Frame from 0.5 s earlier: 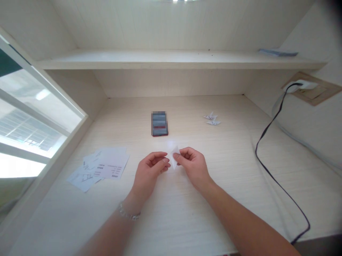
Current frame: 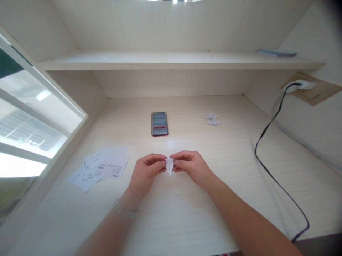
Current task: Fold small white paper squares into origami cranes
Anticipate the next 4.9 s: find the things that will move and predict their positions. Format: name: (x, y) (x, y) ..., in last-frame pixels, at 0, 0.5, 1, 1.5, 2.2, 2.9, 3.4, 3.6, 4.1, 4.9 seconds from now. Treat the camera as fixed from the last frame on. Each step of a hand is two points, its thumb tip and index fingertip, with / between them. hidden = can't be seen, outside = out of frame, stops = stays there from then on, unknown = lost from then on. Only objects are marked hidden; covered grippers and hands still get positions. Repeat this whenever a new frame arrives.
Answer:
left hand: (166, 162)/(167, 159) (168, 164)/(166, 158) (170, 163)/(170, 165) (171, 162)/(172, 163) (171, 164)/(174, 165) (169, 163)/(170, 162) (168, 162)/(168, 167) (166, 161)/(166, 166) stops

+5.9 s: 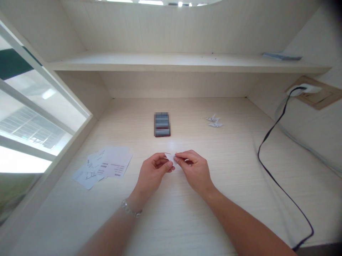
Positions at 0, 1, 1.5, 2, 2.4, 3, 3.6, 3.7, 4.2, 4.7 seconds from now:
small white folded origami paper: (172, 159) (172, 162) (172, 161) (172, 162) (172, 163) (173, 166) (173, 167) (173, 167) (173, 161) (173, 162)
left hand: (174, 163)/(171, 159) (171, 164)/(170, 160) (170, 162)/(169, 159) (171, 162)/(170, 160) (171, 163)/(170, 160) (171, 162)/(171, 160) (171, 164)/(170, 161) (172, 163)/(171, 161) (176, 166)/(174, 164) (174, 165)/(176, 164)
right hand: (178, 159)/(175, 156) (172, 170)/(172, 161) (175, 162)/(174, 155) (173, 162)/(172, 161) (174, 161)/(172, 161) (173, 162)/(172, 163) (173, 166)/(173, 166) (173, 166)/(173, 166) (175, 161)/(175, 161) (175, 163)/(175, 162)

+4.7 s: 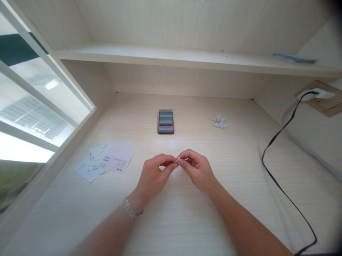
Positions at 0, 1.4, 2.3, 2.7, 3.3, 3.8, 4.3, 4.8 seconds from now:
left hand: (178, 164)/(179, 162) (178, 163)/(179, 163) (175, 161)/(175, 159) (175, 162)/(175, 159) (175, 160)/(175, 157) (175, 161)/(176, 157) stops

